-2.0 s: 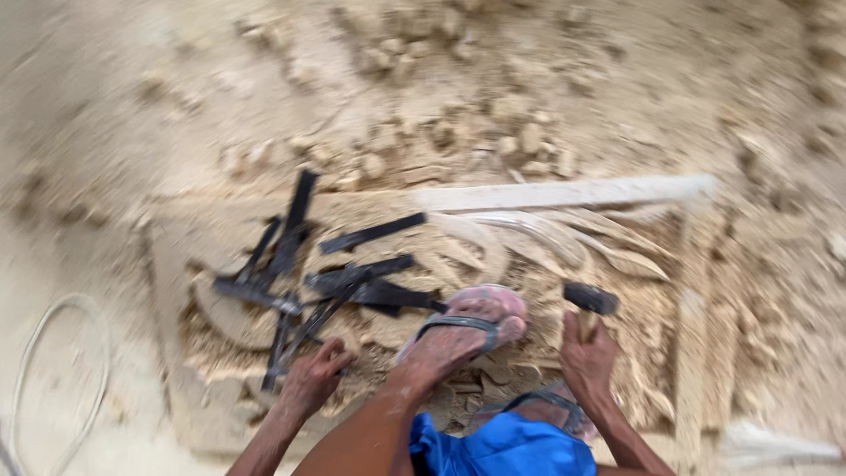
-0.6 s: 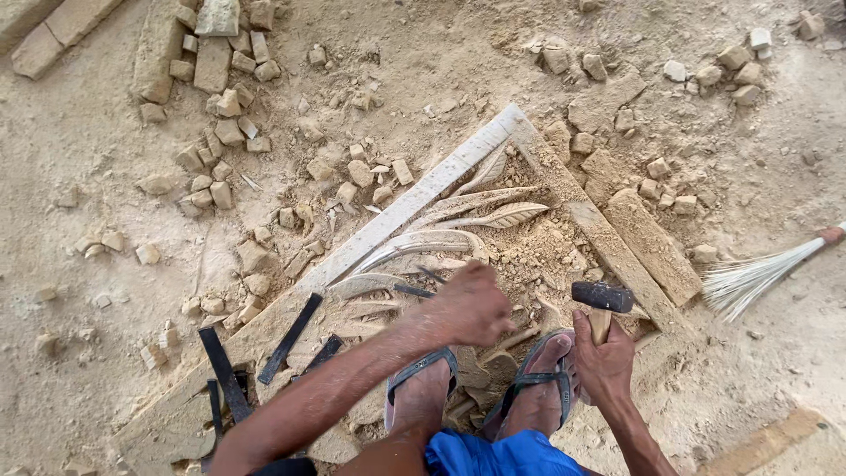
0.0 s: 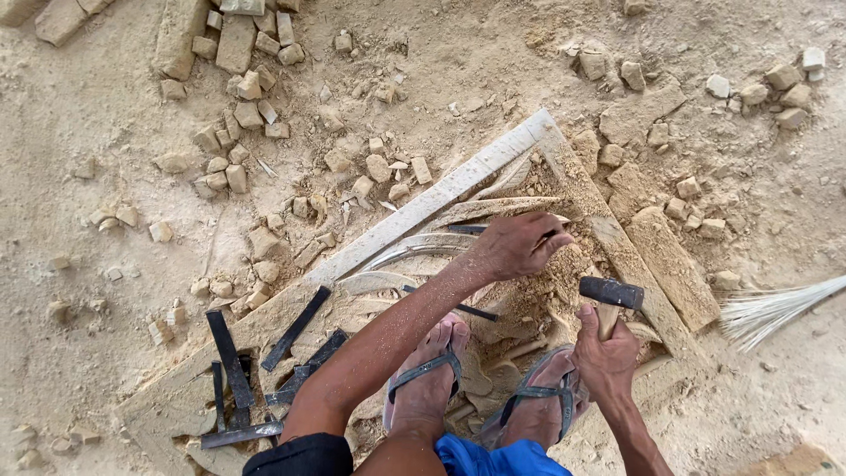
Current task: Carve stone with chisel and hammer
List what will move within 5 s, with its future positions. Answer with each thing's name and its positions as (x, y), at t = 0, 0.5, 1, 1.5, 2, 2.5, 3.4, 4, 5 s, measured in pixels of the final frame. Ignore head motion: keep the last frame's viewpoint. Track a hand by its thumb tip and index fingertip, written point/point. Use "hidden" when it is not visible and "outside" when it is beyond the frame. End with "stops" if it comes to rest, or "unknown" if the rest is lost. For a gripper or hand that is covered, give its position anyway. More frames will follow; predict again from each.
black-headed hammer with wooden handle: (608, 309) (631, 279) (616, 247) (603, 229) (577, 229) (572, 223) (556, 325) stops
dark steel carving chisel: (502, 233) (507, 224) (498, 225) (493, 219) (492, 216) (490, 217) (404, 226) (302, 251) (317, 252)
white-bristled hand broom: (783, 304) (783, 304) (783, 304) (783, 304) (783, 304) (783, 304) (783, 304) (816, 258) (443, 243)
left hand: (570, 242)/(559, 235) (556, 223)/(551, 216) (547, 229)/(543, 219) (536, 211)/(534, 208) (533, 215)/(529, 208) (533, 211)/(530, 205) (419, 218)/(415, 213) (307, 239)/(310, 232) (327, 236)/(326, 228)
right hand: (585, 309)/(577, 329) (640, 267)/(607, 275) (630, 236)/(589, 250) (602, 219)/(576, 242) (574, 215)/(559, 250) (571, 214)/(554, 246) (697, 291)/(686, 297) outside (472, 252)/(460, 243)

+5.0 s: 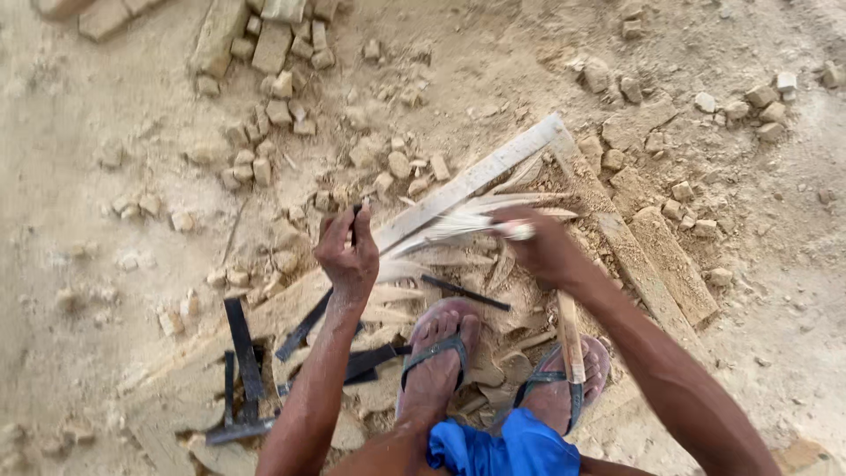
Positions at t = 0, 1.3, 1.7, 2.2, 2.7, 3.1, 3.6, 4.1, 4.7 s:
black-headed hammer with wooden handle: (568, 324) (604, 266) (608, 243) (584, 218) (612, 219) (608, 193) (595, 194) (587, 194) (602, 197)
dark steel carving chisel: (354, 226) (525, 221) (518, 213) (514, 210) (514, 210) (514, 199) stops
white-bristled hand broom: (469, 226) (664, 230) stops
left hand: (365, 211)/(364, 205) (559, 223)/(561, 217) (556, 204)/(550, 203) (547, 209)/(547, 203) (552, 202)/(553, 198) (550, 189)/(547, 189) (530, 201)/(542, 184) (537, 188)/(544, 183) (538, 189)/(545, 183)
right hand: (498, 233)/(487, 225) (603, 258)/(582, 281) (620, 232)/(588, 255) (584, 210)/(563, 235) (620, 207)/(588, 227) (615, 182)/(581, 206) (600, 180)/(572, 210) (590, 182)/(568, 213) (608, 184)/(575, 212)

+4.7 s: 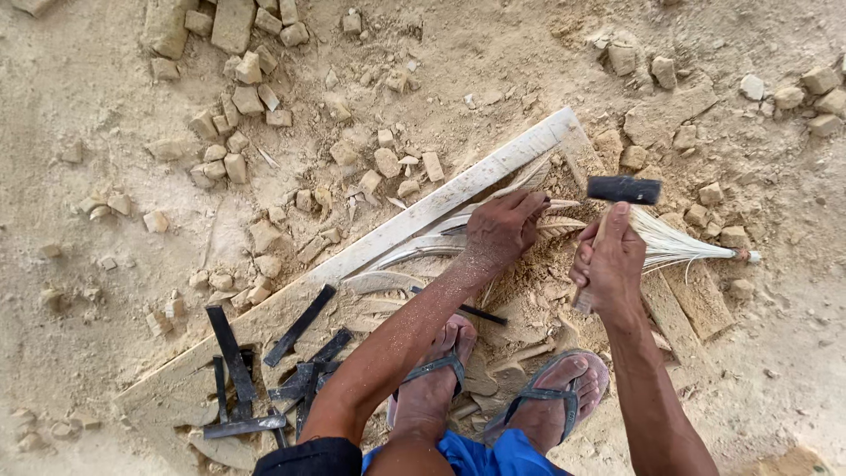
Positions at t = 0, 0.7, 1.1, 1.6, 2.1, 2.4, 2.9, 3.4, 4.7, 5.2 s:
black-headed hammer with wooden handle: (613, 216) (613, 234) (603, 234) (583, 253) (584, 252) (588, 247) (586, 225) (613, 279) (599, 275) (620, 283)
dark steel carving chisel: (506, 216) (506, 223) (525, 235) (508, 230) (508, 232) (508, 230) (505, 221) (538, 239) (520, 238) (516, 238)
left hand: (539, 206)/(548, 197) (546, 214)/(550, 209) (570, 233)/(568, 227) (547, 229)/(546, 225) (547, 233)/(549, 227) (548, 232)/(548, 227) (541, 208)/(543, 203) (569, 252)/(582, 240) (550, 249)/(565, 240) (548, 257)/(567, 239)
right hand: (621, 206)/(581, 234) (621, 224)/(583, 248) (609, 225)/(572, 252) (587, 247)/(557, 273) (585, 247)/(556, 273) (594, 239)/(566, 271) (588, 217)/(562, 248) (624, 269)/(581, 291) (602, 269)/(567, 293) (632, 279)/(584, 290)

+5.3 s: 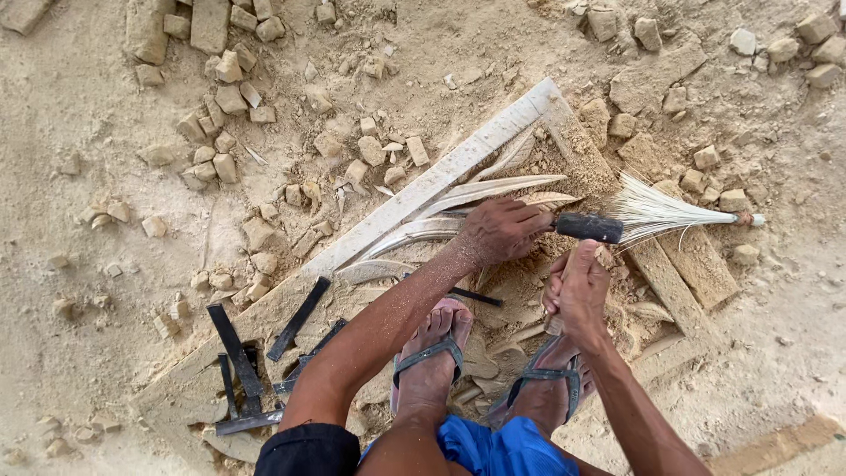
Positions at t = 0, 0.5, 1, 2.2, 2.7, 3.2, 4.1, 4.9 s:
black-headed hammer with wooden handle: (582, 250) (606, 237) (598, 234) (616, 230) (611, 192) (619, 223) (581, 215) (600, 230)
dark steel carving chisel: (502, 219) (497, 215) (493, 216) (506, 203) (504, 193) (517, 215) (494, 202) (509, 202)
left hand: (532, 236)/(554, 219) (530, 224)/(552, 205) (522, 226)/(539, 210) (558, 196)/(561, 183) (548, 181)/(550, 171) (573, 220)/(583, 207) (539, 193)/(539, 187) (556, 200)/(561, 186)
right hand: (588, 244)/(552, 268) (618, 227)/(569, 247) (604, 225)/(559, 247) (624, 223)/(582, 240) (606, 186)/(576, 210) (617, 214)/(584, 237) (580, 210)/(560, 240) (598, 226)/(566, 251)

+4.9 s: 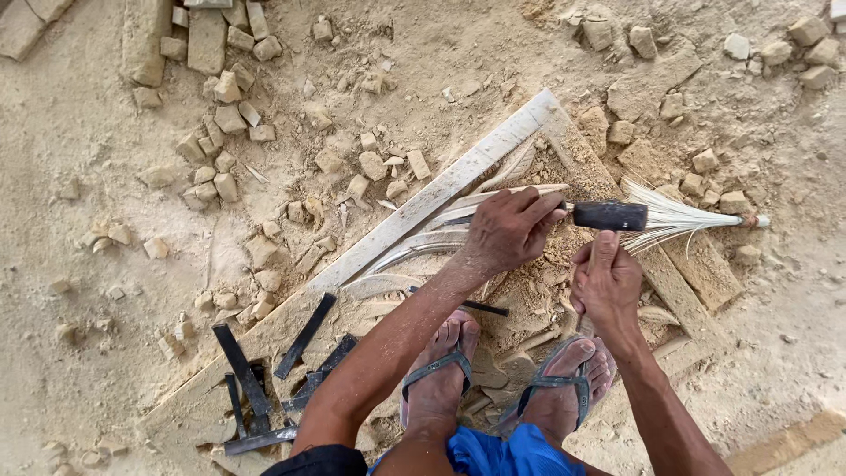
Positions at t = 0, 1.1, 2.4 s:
black-headed hammer with wooden handle: (607, 239) (589, 199) (592, 231)
dark steel carving chisel: (516, 214) (494, 204) (508, 217)
left hand: (563, 212)/(567, 197) (531, 185)/(531, 180) (530, 226)/(557, 210)
right hand: (604, 236)/(573, 261) (587, 194)/(563, 224) (589, 222)/(562, 252)

